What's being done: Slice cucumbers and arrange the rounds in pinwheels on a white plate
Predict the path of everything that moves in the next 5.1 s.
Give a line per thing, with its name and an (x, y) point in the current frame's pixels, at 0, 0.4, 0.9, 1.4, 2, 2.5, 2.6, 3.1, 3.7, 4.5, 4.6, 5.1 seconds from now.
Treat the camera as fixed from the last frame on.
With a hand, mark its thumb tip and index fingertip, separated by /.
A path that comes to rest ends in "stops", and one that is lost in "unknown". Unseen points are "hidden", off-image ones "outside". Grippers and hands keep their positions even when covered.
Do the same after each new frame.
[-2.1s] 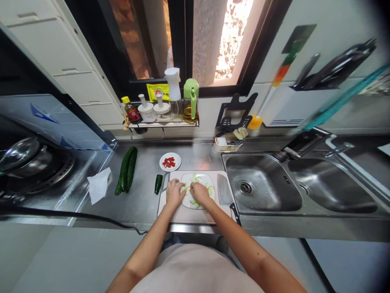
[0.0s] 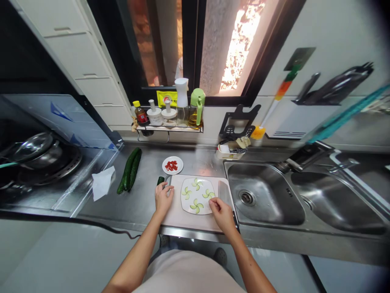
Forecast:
small red chili piece: hidden hidden hidden (167, 164) (181, 165) (195, 174) (195, 174) (196, 176) (196, 182) stops
left hand: (171, 189)/(173, 187) (167, 174)/(167, 173) (165, 164)/(166, 163) (166, 164)/(167, 164) (181, 165)/(182, 167) (195, 175)/(195, 177) (195, 175)/(195, 178) (195, 177)/(196, 179) (193, 181)/(193, 181) stops
right hand: (210, 201)/(209, 204) (207, 201)/(207, 204) (209, 200)/(209, 204) (208, 200)/(209, 203) (203, 181)/(202, 183) (198, 176)/(196, 176) (198, 176)/(197, 177) (198, 178)/(198, 179) (200, 182)/(199, 184) stops

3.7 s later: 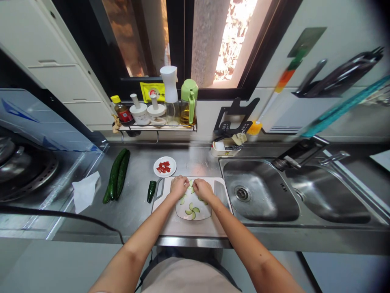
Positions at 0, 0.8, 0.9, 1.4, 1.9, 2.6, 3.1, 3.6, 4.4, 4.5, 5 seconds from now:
small red chili piece: hidden hidden hidden hidden hidden hidden hidden (160, 169) (186, 181) (190, 184) (200, 190)
left hand: (188, 184)/(188, 183) (191, 184)/(190, 184) (191, 184)/(190, 184) (190, 185)/(190, 184) (187, 182)/(187, 181) (159, 170)/(159, 170) (159, 171)/(159, 171) (160, 171)/(160, 172) (189, 181)/(184, 179) (193, 185)/(188, 182) (201, 191)/(199, 189)
right hand: (195, 185)/(194, 186) (194, 185)/(194, 186) (194, 185)/(194, 186) (195, 185)/(194, 186) (197, 183)/(196, 184) (197, 207)/(196, 210) (197, 205)/(196, 208) (199, 207)/(198, 210) (203, 195)/(202, 196) (204, 191)/(203, 192) (202, 190)/(202, 192)

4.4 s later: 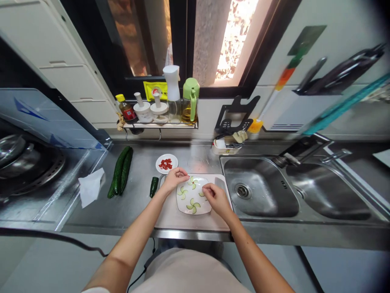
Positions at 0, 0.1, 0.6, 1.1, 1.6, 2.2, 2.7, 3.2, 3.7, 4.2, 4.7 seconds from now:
small red chili piece: (188, 177) (191, 180) (201, 185) (198, 185) (203, 193) (205, 194) (205, 193) (205, 193) (205, 193) (206, 194) hidden
left hand: (190, 177)/(186, 175) (194, 181)/(190, 177) (202, 186)/(200, 184) (197, 186)/(197, 183) (201, 192)/(201, 191) (203, 192)/(203, 192) (203, 191)/(202, 192) (203, 190)/(203, 191) (203, 190)/(203, 191) (200, 187)/(199, 187) (174, 172)/(174, 173)

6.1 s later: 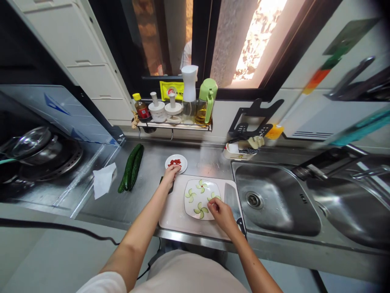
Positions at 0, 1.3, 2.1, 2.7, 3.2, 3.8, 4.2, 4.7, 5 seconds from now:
small red chili piece: (179, 167) (198, 195) (200, 209) stops
left hand: (181, 165)/(181, 167) (200, 195)/(199, 196) (198, 208)/(198, 208) (199, 209)/(198, 208) (199, 208)/(198, 208) (199, 208)/(199, 207) (197, 206)/(198, 205) (189, 187)/(189, 187) (174, 169)/(173, 168)
right hand: (209, 203)/(209, 206) (207, 197)/(206, 199) (203, 208)/(203, 212) (203, 208)/(203, 210) (204, 209)/(203, 210) (204, 208)/(203, 209) (206, 206)/(205, 207) (216, 207)/(215, 209) (217, 206)/(216, 208)

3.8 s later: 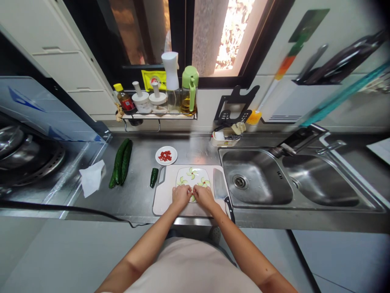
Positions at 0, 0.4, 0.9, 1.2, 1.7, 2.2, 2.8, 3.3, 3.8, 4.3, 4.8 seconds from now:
small red chili piece: hidden hidden hidden hidden hidden (162, 154) (171, 157) (182, 166) (184, 173) (181, 180) (182, 181)
left hand: (191, 192)/(191, 192) (189, 191)/(190, 190) (180, 174)/(180, 174) (165, 159)/(164, 158) (161, 154)/(162, 154) (161, 152)/(161, 154) (173, 156)/(172, 156) (184, 167)/(182, 163) (184, 173)/(183, 168) (177, 179)/(178, 176) (180, 181)/(180, 178)
right hand: (195, 192)/(195, 193) (197, 190)/(196, 190) (205, 188)/(205, 190) (206, 187)/(205, 189) (206, 186)/(205, 188) (206, 185)/(205, 188) (198, 180)/(197, 182) (188, 169)/(187, 169) (187, 173)/(186, 174) (185, 180)/(185, 182) (185, 180)/(185, 182)

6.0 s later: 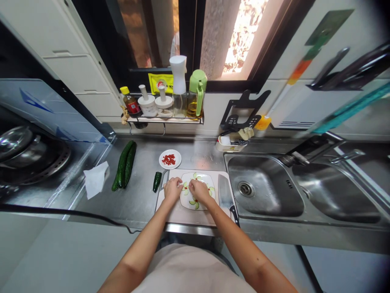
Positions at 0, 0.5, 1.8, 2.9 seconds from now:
right hand: (191, 186)/(190, 187) (188, 185)/(188, 187) (214, 202)/(214, 197) (220, 202)/(221, 200)

